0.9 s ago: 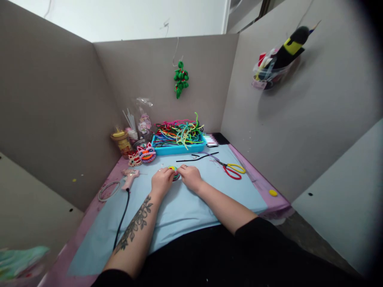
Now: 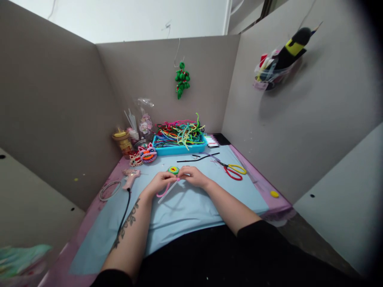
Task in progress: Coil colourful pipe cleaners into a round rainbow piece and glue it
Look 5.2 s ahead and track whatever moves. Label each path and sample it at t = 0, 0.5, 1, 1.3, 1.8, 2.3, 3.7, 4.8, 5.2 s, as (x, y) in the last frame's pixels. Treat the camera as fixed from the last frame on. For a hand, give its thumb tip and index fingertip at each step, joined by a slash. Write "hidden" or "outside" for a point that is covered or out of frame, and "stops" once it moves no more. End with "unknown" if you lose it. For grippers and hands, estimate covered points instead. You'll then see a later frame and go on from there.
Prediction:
pink pipe cleaner: (167, 189) (175, 172) (177, 170) (177, 170) (178, 170) (177, 171) (156, 168) (171, 152) (157, 163)
thin translucent white stick: (166, 194) (173, 168) (171, 163) (170, 163) (171, 165) (171, 167) hidden (172, 164) (169, 169)
left hand: (177, 180)/(178, 181) (178, 176)/(180, 177) (177, 175)/(179, 174) (178, 174)/(180, 174) (177, 175)/(180, 175) (178, 175)/(180, 178) (169, 169)/(169, 169) (175, 173)/(174, 171) (172, 172)/(172, 167)
right hand: (179, 177)/(177, 180) (180, 172)/(178, 173) (183, 169)/(180, 168) (183, 168)/(180, 168) (183, 169)/(180, 169) (183, 171)/(180, 171) (184, 174)/(178, 176) (184, 167)/(182, 167) (177, 174)/(176, 175)

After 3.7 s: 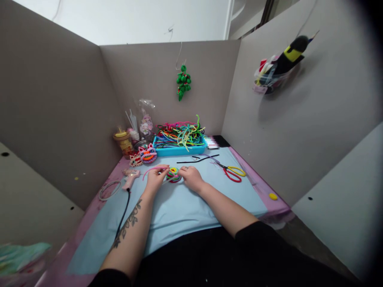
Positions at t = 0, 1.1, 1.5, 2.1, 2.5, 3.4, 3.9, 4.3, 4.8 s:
pink pipe cleaner: (156, 168) (171, 152) (157, 164) (154, 175) (162, 175) (162, 164) (177, 162) (174, 160) (166, 164)
thin translucent white stick: hidden (172, 164) (169, 169) (167, 167) (168, 160) (171, 170) (173, 172) (170, 177) (167, 184)
left hand: (169, 169)/(169, 169) (175, 174)/(174, 172) (172, 172)/(172, 167) (173, 173)/(173, 174) (172, 171)/(171, 171) (176, 173)/(176, 170) (176, 174)/(176, 173) (175, 174)/(176, 173) (173, 173)/(171, 177)
right hand: (184, 175)/(178, 177) (184, 168)/(182, 168) (177, 175)/(176, 176) (176, 175)/(177, 176) (177, 172)/(178, 173) (181, 171)/(180, 174) (180, 172)/(180, 174) (181, 174)/(179, 175) (183, 175)/(177, 177)

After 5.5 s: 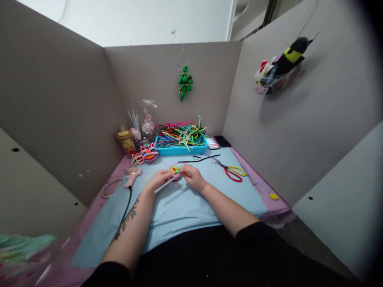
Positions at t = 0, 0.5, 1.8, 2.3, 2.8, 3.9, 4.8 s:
pink pipe cleaner: (175, 165) (177, 169) (178, 181) (178, 180) (176, 181) (185, 166) (179, 162)
thin translucent white stick: (166, 184) (171, 170) (171, 165) (173, 159) (171, 159) hidden (166, 185)
left hand: (175, 173)/(173, 177) (175, 171)/(174, 169) (178, 172)/(179, 170) (174, 171)/(175, 168) (172, 172)/(177, 169) (174, 172)/(174, 174) (177, 175)/(172, 179)
right hand: (181, 173)/(178, 175) (182, 171)/(181, 172) (183, 170)/(182, 174) (185, 168)/(184, 169) (183, 169)/(183, 171) (183, 174)/(180, 177) (180, 174)/(178, 176)

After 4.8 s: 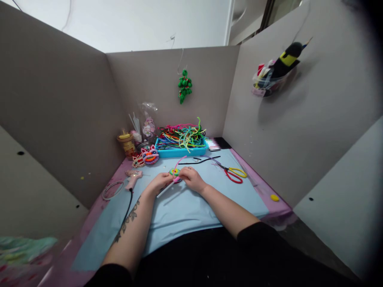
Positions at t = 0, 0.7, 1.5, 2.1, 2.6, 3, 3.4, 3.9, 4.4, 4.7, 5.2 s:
pink pipe cleaner: (179, 163) (175, 171) (178, 168) (177, 174) (176, 178) (176, 178) (177, 170) (175, 182) (181, 173) (179, 163) (179, 166)
thin translucent white stick: (167, 187) (172, 171) (171, 166) (173, 162) (174, 167) (174, 167) (173, 162) (172, 169) (172, 170) (171, 170) (172, 167)
left hand: (177, 177)/(173, 181) (174, 173)/(176, 172) (177, 173)/(179, 171) (179, 175)/(181, 174) (180, 177)/(182, 178) (180, 176)/(182, 177) (176, 171)/(180, 172) (175, 172)/(176, 171) (175, 169)/(174, 172) (173, 170)/(173, 173) (174, 169)/(173, 163)
right hand: (181, 176)/(179, 178) (183, 174)/(181, 174) (185, 169)/(183, 170) (187, 168)/(185, 170) (186, 170)/(184, 173) (186, 170)/(185, 173) (187, 168)/(186, 169) (181, 174)/(180, 175) (180, 174)/(179, 176) (179, 175)/(179, 177) (182, 172)/(180, 173)

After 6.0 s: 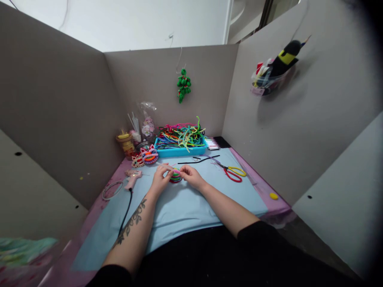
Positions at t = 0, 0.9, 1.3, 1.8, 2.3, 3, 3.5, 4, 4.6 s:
pink pipe cleaner: (175, 170) (175, 170) (176, 170) (172, 167) (168, 177) (164, 172) (165, 169) (165, 170) (165, 176)
thin translucent white stick: (169, 167) (167, 166) (170, 168) (175, 158) (169, 163) (170, 162) (170, 162) (170, 162) (168, 164)
left hand: (173, 171)/(174, 171) (173, 171)/(174, 173) (172, 170)/(172, 176) (165, 165)/(171, 168) (174, 170)/(175, 167) (174, 173)/(174, 164) (175, 174)/(173, 171) (175, 175)/(172, 166) (175, 171)/(174, 168)

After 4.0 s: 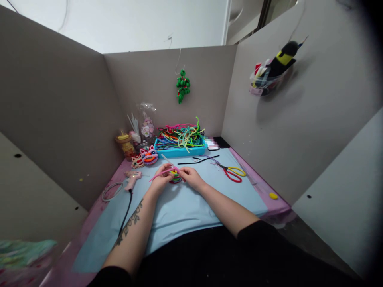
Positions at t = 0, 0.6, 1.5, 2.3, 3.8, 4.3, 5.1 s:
pink pipe cleaner: (165, 171) (165, 177) (172, 163) (174, 170) stops
left hand: (175, 176)/(171, 167) (174, 172)/(174, 169) (173, 171)/(172, 169) (172, 170)/(170, 163) (172, 170)/(173, 175) (167, 165)/(173, 169) (174, 169)/(174, 172)

